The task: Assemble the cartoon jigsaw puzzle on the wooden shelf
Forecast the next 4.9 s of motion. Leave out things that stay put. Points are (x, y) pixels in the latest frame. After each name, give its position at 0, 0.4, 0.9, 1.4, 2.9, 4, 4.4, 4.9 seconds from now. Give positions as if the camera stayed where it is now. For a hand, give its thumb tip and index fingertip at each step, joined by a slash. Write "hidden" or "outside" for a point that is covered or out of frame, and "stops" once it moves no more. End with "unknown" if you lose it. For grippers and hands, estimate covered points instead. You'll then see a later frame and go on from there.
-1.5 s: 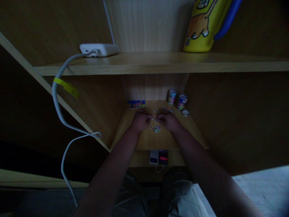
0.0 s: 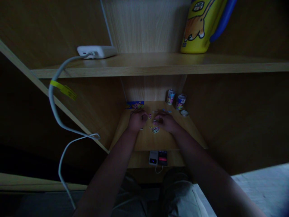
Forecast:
left hand: (145, 115)/(148, 118) (143, 114)/(146, 116) (142, 112)/(145, 115) (146, 116)/(150, 117) (152, 117)/(152, 119) (151, 116)/(149, 119) (148, 114)/(147, 117) (147, 114)/(147, 116)
right hand: (154, 123)/(155, 121) (155, 121)/(157, 121) (156, 115)/(157, 116) (154, 119)/(155, 121) (155, 116)/(155, 119) (156, 118)/(155, 119) stops

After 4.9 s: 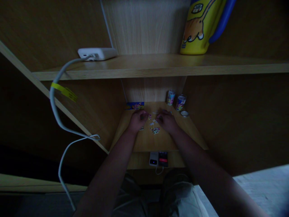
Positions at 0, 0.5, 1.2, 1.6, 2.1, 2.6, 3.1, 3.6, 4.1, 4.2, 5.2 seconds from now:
left hand: (147, 115)/(147, 117) (144, 112)/(146, 114) (136, 106)/(142, 111) (139, 107)/(143, 113) (151, 116)/(153, 117) (156, 122)/(157, 116) (155, 124)/(156, 117) (156, 123)/(154, 114) (156, 121)/(154, 116) (156, 120)/(154, 116) (143, 107)/(147, 112)
right hand: (157, 119)/(157, 119) (158, 118)/(156, 119) (155, 121)/(155, 121) (158, 120)/(157, 121) (157, 117)/(156, 113) (156, 119)/(156, 114) (156, 118)/(157, 116) (158, 118)/(157, 115) (156, 118)/(156, 112) stops

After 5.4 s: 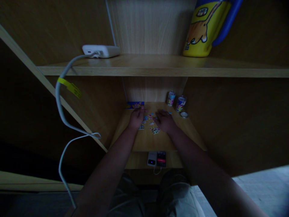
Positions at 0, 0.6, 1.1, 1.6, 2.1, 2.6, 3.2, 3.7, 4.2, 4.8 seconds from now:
blue partly assembled puzzle section: (143, 124) (143, 124) (143, 124) (143, 124) (143, 124) (143, 124) (143, 124) (143, 124) (139, 119) (136, 120)
left hand: (143, 106)/(147, 112) (142, 106)/(146, 113) (141, 106)/(145, 112) (137, 105)/(142, 112) (139, 106)/(144, 113) (140, 107)/(144, 115) (156, 135)/(159, 133) (145, 129)/(145, 125) (142, 127)/(142, 121) (132, 131)/(138, 125)
right hand: (154, 119)/(156, 113) (155, 118)/(157, 110) (158, 116)/(158, 111) (159, 116)/(157, 115) (156, 131)/(155, 131) (160, 127)/(158, 127) (161, 126)/(159, 124) (157, 130)/(152, 125) (148, 135)/(147, 123) (141, 131)/(137, 127)

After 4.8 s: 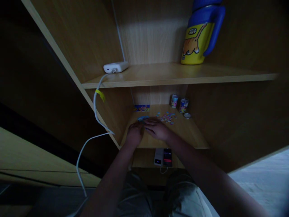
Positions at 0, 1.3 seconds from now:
left hand: (140, 130)/(144, 126) (149, 125)/(146, 119)
right hand: (147, 130)/(144, 127) (153, 122)/(156, 115)

